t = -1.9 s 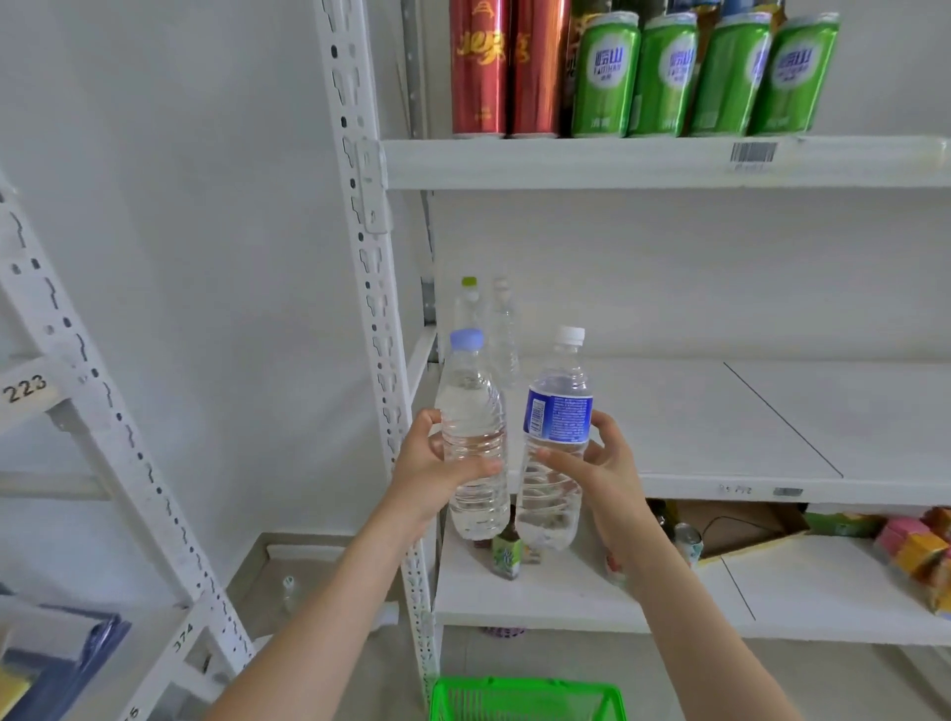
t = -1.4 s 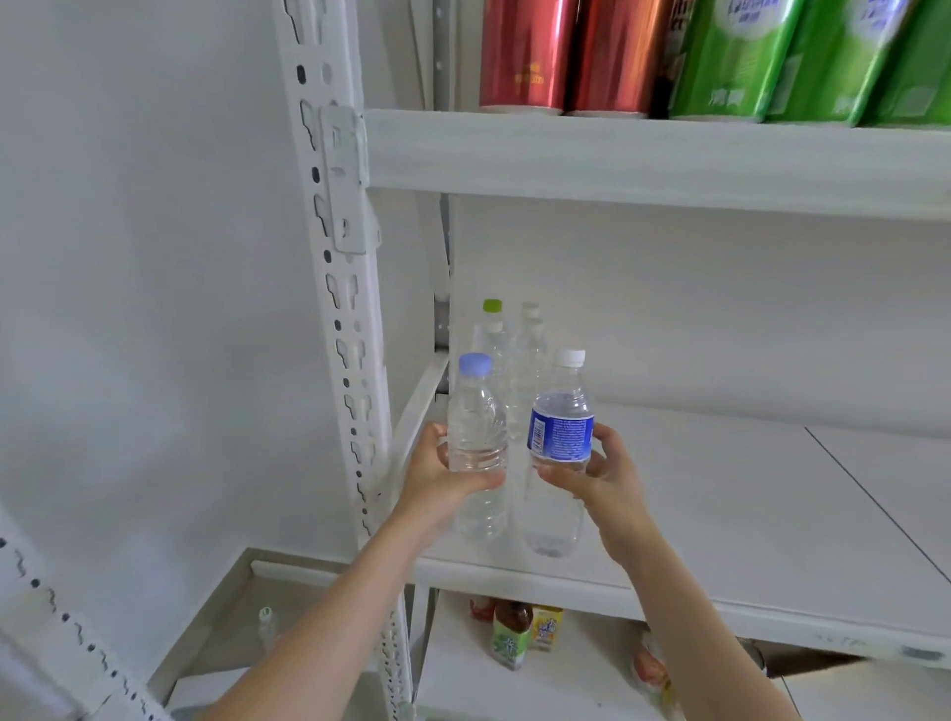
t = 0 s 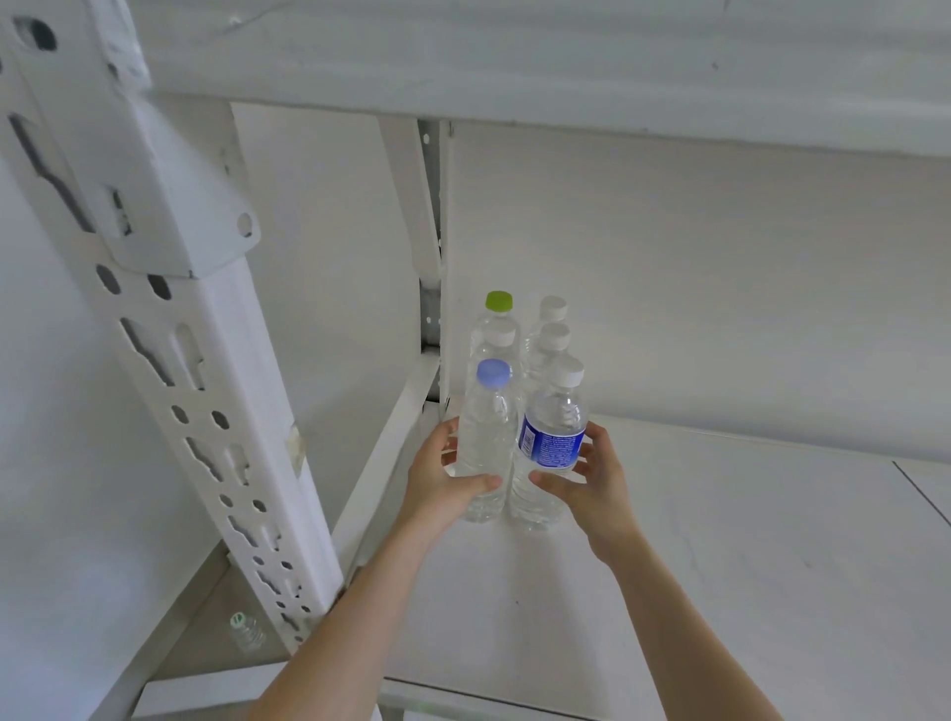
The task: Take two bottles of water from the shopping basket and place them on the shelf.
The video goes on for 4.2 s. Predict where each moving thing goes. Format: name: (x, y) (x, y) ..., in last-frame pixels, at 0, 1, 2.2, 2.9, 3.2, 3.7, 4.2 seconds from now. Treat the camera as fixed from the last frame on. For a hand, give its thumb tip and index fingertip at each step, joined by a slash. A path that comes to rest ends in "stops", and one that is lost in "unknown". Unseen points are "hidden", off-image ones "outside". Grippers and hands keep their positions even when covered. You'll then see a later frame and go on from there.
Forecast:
left hand: (502, 482)/(470, 426) (479, 624)/(467, 550) outside outside outside outside outside
right hand: (527, 479)/(562, 426) (577, 601)/(607, 535) outside outside outside outside outside

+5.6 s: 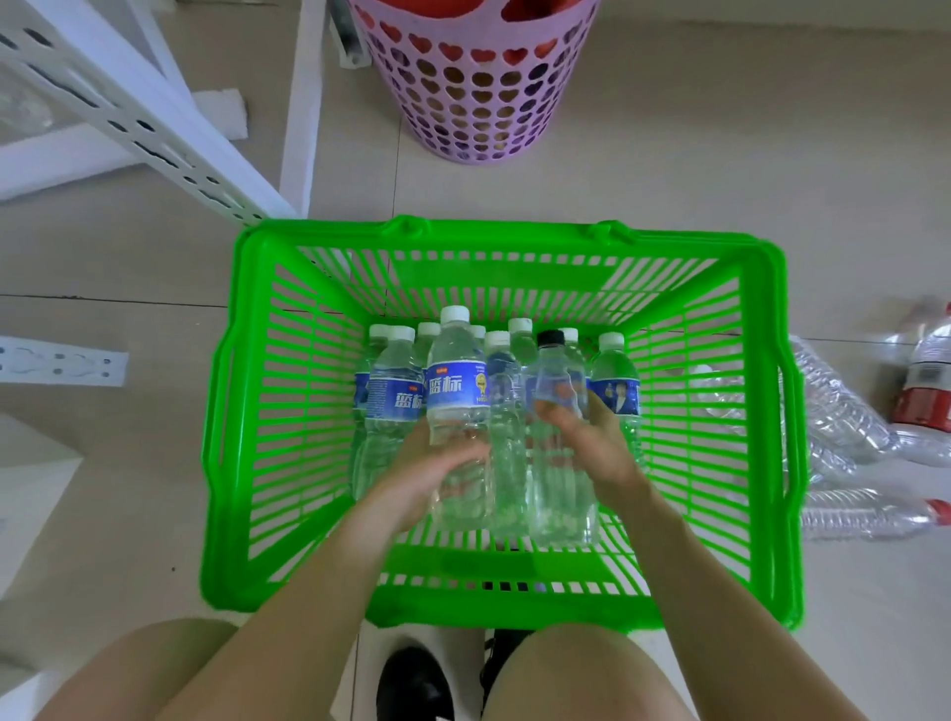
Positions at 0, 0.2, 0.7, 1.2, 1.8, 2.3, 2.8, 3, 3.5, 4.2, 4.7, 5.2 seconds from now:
blue-label water bottle with white cap: (458, 418) (458, 409) (413, 473) hidden hidden hidden hidden hidden hidden hidden hidden hidden
clear water bottle with black cap: (560, 440) (536, 426) (611, 479) hidden hidden hidden hidden hidden hidden hidden hidden hidden
left hand: (506, 451)/(462, 414) (490, 452)/(475, 424) (473, 553)/(444, 482) unknown
right hand: (530, 403)/(545, 387) (517, 387)/(518, 378) (591, 417)/(570, 401) unknown

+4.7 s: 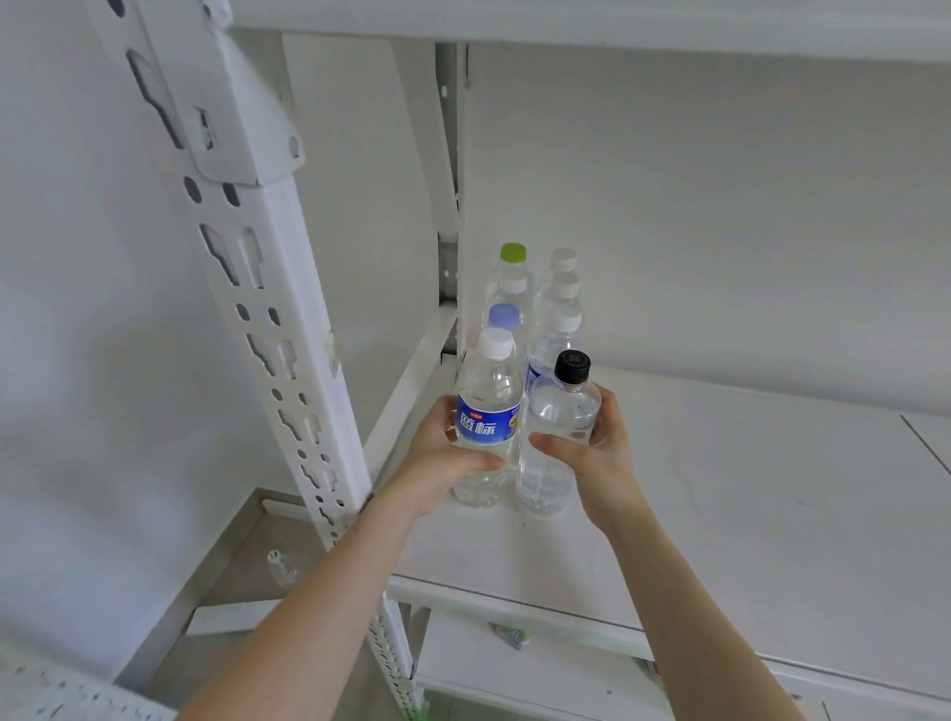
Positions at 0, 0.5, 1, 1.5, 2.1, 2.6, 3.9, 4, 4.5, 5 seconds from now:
left hand: (507, 466)/(479, 406) (505, 471)/(482, 410) (492, 479)/(466, 403) (487, 574)/(476, 489) outside outside outside outside outside outside
right hand: (534, 446)/(561, 389) (526, 443)/(560, 391) (555, 453)/(581, 407) (589, 561)/(614, 491) outside outside outside outside outside outside

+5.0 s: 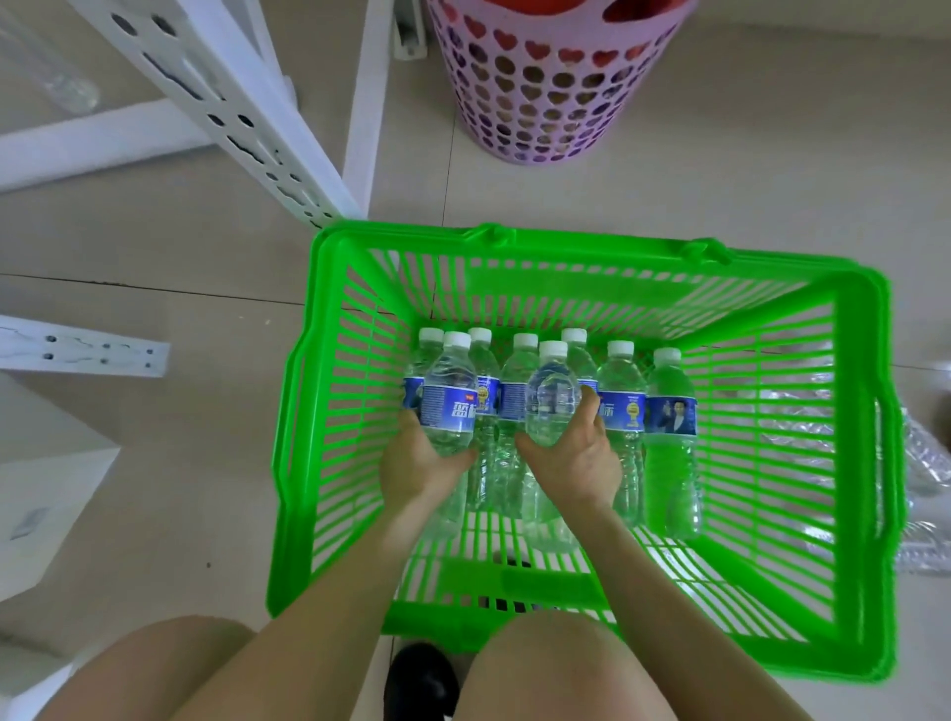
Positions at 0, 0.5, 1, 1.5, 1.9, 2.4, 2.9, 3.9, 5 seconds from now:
blue-label water bottle with white cap: (444, 431) (440, 443) (408, 514) hidden hidden hidden hidden hidden hidden
unlabelled water bottle with white cap: (551, 442) (572, 444) (646, 522) hidden hidden hidden hidden hidden hidden
left hand: (483, 445)/(419, 414) (475, 466)/(438, 427) (465, 560)/(392, 485) unknown
right hand: (518, 429)/(587, 394) (543, 428)/(614, 392) (609, 494)/(708, 440) unknown

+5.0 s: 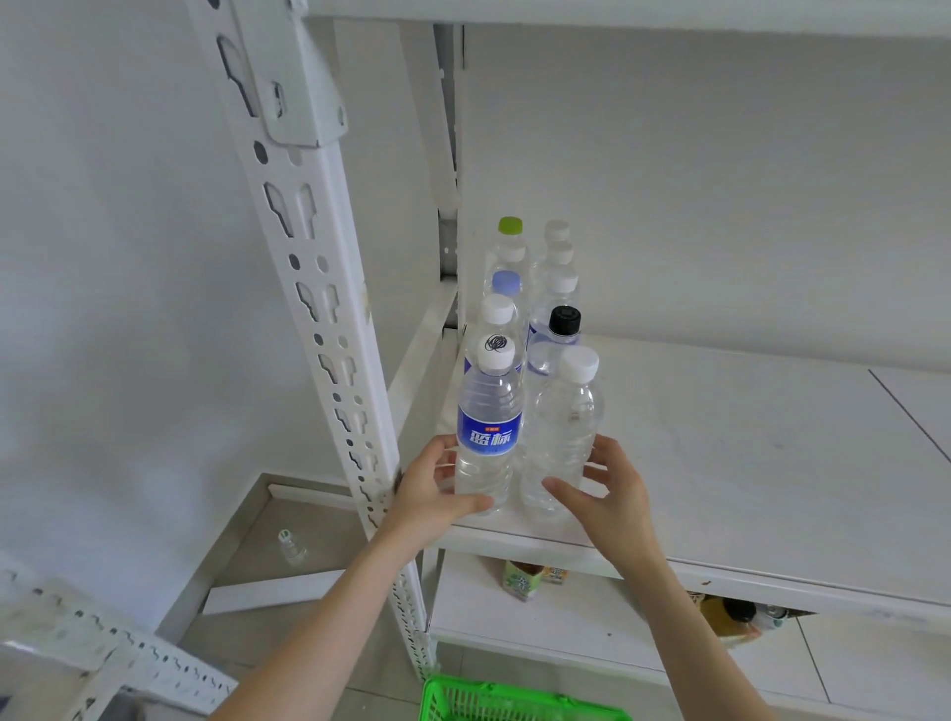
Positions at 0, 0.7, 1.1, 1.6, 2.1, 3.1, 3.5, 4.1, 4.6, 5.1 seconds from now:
left hand: (496, 503)/(469, 446) (497, 489)/(474, 435) (482, 497)/(457, 441) (475, 621)/(466, 556) outside outside outside outside outside outside
right hand: (543, 481)/(573, 439) (539, 466)/(566, 429) (547, 482)/(582, 443) (573, 598)/(598, 543) outside outside outside outside outside outside

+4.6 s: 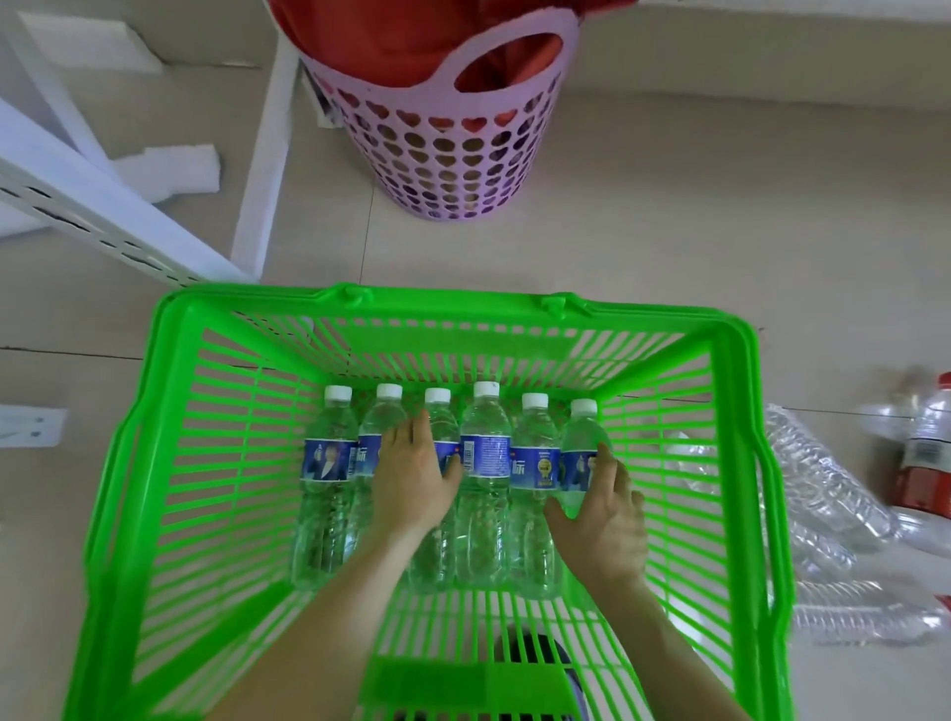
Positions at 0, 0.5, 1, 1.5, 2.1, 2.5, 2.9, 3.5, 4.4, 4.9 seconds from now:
blue-label water bottle with white cap: (435, 491) (435, 491) (431, 497) (430, 503) (435, 509) (418, 500) (376, 522) hidden hidden hidden
blue-label water bottle with white cap: (533, 494) (533, 494) (533, 494) (532, 503) (535, 514) (542, 510) (584, 504) hidden hidden hidden
left hand: (463, 451)/(422, 407) (471, 446)/(426, 419) (467, 463)/(425, 411) (466, 480)/(427, 411) (466, 528)/(446, 456) (459, 521)/(427, 453) (439, 551)/(396, 452) unknown
right hand: (546, 494)/(608, 441) (547, 480)/(607, 433) (533, 445)/(574, 397) (507, 446)/(543, 388) (510, 511)/(520, 449) (521, 505)/(539, 449) (555, 478)/(578, 408) unknown

